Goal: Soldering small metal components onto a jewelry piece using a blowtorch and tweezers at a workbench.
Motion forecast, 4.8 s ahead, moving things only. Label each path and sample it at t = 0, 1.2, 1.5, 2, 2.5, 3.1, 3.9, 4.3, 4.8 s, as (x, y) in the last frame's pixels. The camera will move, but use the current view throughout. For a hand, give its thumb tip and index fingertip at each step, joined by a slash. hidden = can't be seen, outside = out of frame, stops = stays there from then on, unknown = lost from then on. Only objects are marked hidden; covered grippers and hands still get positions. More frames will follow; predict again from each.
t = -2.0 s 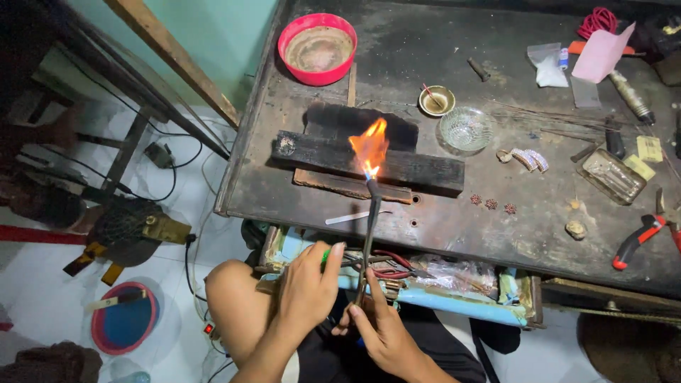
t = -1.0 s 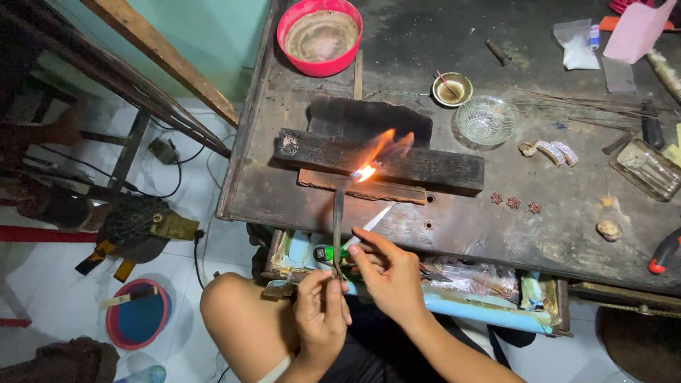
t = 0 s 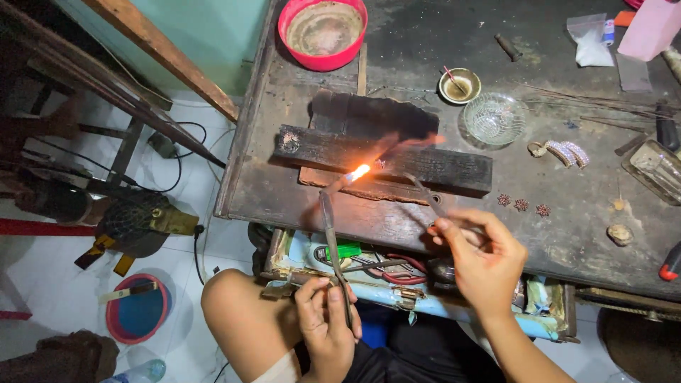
metal tweezers: (436, 205) (404, 179) (401, 174) (399, 174) (397, 178) (395, 178) (393, 179) (394, 182) (394, 186)
right hand: (441, 222)/(450, 216) (417, 201)/(420, 197) stops

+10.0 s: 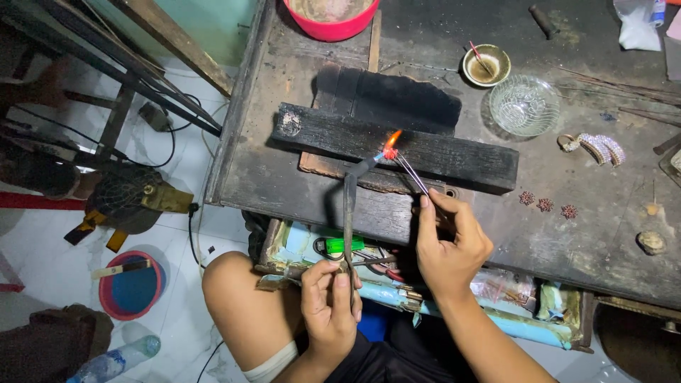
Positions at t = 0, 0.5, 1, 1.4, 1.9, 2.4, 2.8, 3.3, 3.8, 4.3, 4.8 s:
bent-neck metal blowtorch: (348, 239) (349, 240) (345, 239) (348, 237) (350, 238) (346, 238) (346, 235) (343, 230) (343, 224) (346, 226) (124, 238)
metal tweezers: (417, 181) (416, 181) (419, 180) (416, 180) (416, 180) (417, 181) (417, 180) (417, 181) (418, 182) (420, 184) (474, 247)
left hand: (341, 280)/(340, 270) (341, 279)/(340, 269) (338, 281)/(337, 271) (340, 281)/(339, 270) (342, 279)/(339, 269) (339, 280)/(337, 269) (339, 277)/(338, 267) (337, 277)/(336, 265) (336, 273)/(337, 262) (339, 273)/(337, 263) (148, 233)/(126, 218)
right hand: (428, 199)/(433, 195) (428, 199)/(433, 196) (430, 199)/(435, 196) (429, 199)/(434, 196) (428, 198)/(432, 196) (429, 199)/(434, 195) (429, 199)/(433, 196) (431, 202)/(435, 200) (430, 202)/(435, 198) (431, 203)/(435, 202) (485, 269)/(491, 269)

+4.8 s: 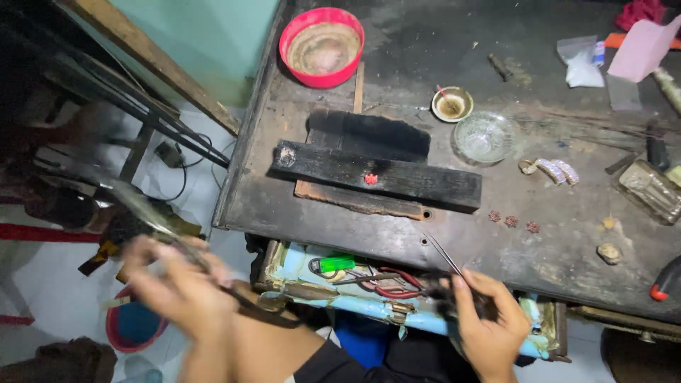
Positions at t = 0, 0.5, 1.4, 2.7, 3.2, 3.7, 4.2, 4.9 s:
bent-neck metal blowtorch: (162, 229) (221, 104) (252, 86) stops
metal tweezers: (448, 261) (445, 284) (401, 278) (347, 165) (345, 170) (346, 170) (345, 170) (339, 169)
left hand: (164, 250)/(147, 237) (208, 154)/(208, 136) (167, 213)/(160, 213) (336, 163)/(340, 163) (332, 169)/(335, 169) (334, 170)/(338, 168) (331, 170)/(337, 169) (324, 167)/(329, 171)
right hand: (459, 280)/(464, 280) (451, 301)/(461, 316) (398, 297)/(405, 288) unknown

